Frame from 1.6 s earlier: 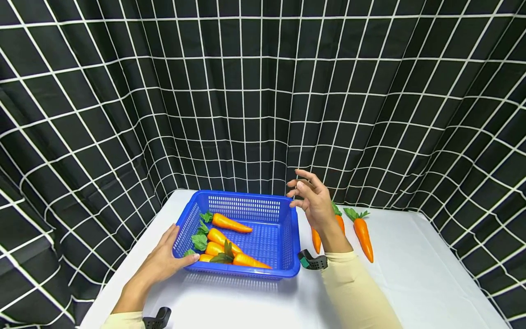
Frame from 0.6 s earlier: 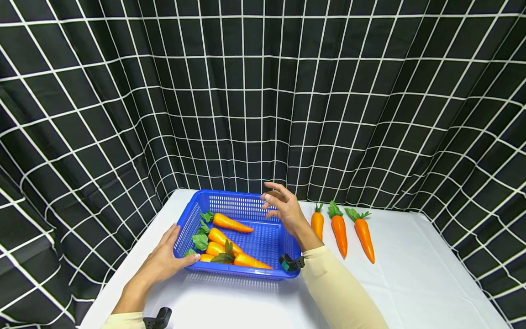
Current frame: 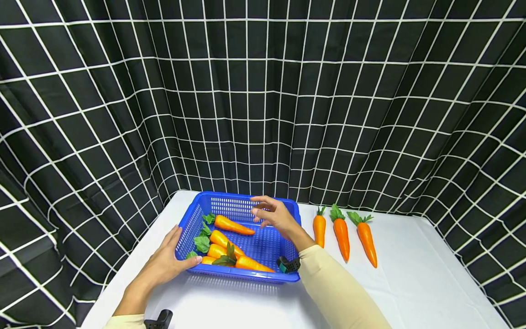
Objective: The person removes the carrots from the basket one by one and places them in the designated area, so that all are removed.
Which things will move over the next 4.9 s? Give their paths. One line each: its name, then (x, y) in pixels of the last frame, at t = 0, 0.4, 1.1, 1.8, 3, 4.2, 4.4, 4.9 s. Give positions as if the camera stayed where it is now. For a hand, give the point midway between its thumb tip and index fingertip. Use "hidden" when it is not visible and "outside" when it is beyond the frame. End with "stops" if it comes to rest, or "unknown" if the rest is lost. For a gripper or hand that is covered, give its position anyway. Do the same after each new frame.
orange carrot with green leaves: (251, 264) (251, 264) (251, 264) (252, 266) (250, 252) (258, 217) (262, 212) (278, 210)
right hand: (257, 206) (247, 226) (247, 251) (255, 266) (251, 248) (263, 206) (268, 202) (284, 200)

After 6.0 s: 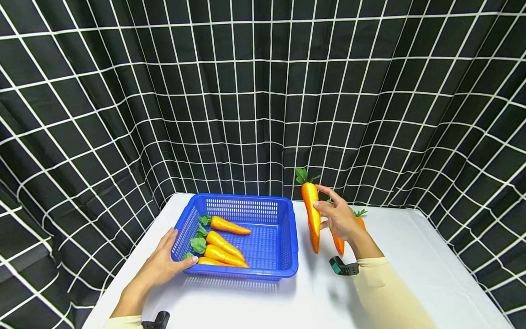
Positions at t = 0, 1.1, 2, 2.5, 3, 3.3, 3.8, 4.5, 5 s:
orange carrot with green leaves: (312, 205) (358, 202) (386, 213) (390, 220) (392, 233) (389, 236) stops
right hand: (319, 195) (364, 192) (393, 201) (398, 211) (394, 224) (395, 231) (395, 233) (398, 232) (401, 234)

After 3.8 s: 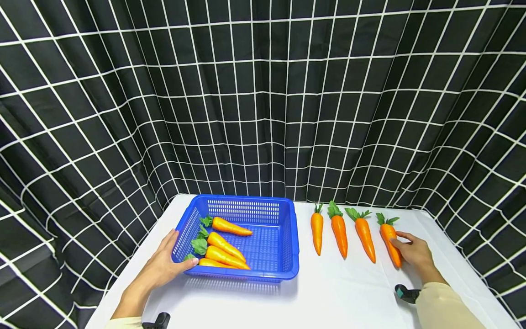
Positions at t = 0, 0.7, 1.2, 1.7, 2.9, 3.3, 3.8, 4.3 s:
right hand: (401, 235) (404, 234) (406, 236) (419, 232) (431, 229) (422, 223) (405, 212) (371, 201)

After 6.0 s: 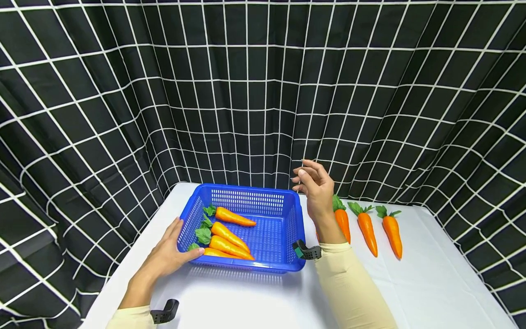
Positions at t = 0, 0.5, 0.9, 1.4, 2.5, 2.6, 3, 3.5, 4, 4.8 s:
right hand: (306, 166) (288, 171) (278, 177) (259, 189) (232, 208) (232, 208) (231, 213) (231, 218) (232, 223) (234, 215)

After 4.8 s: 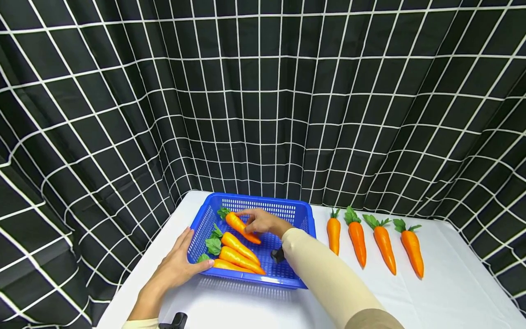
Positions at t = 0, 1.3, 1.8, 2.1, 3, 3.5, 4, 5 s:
orange carrot with green leaves: (242, 228) (242, 208) (248, 206) (258, 205) (314, 212) (340, 221) (358, 239) (353, 274)
right hand: (244, 224) (249, 203) (257, 202) (270, 199) (326, 206) (354, 216) (371, 234) (364, 271)

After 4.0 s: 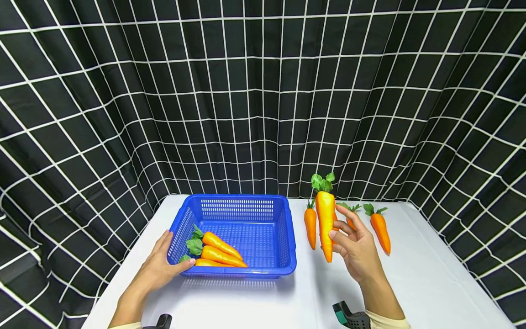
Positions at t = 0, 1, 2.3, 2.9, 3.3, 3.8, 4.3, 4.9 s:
orange carrot with green leaves: (326, 223) (326, 257) (324, 284) stops
right hand: (338, 218) (336, 253) (333, 277) (332, 282) (333, 281) (333, 279) (336, 278) (343, 262)

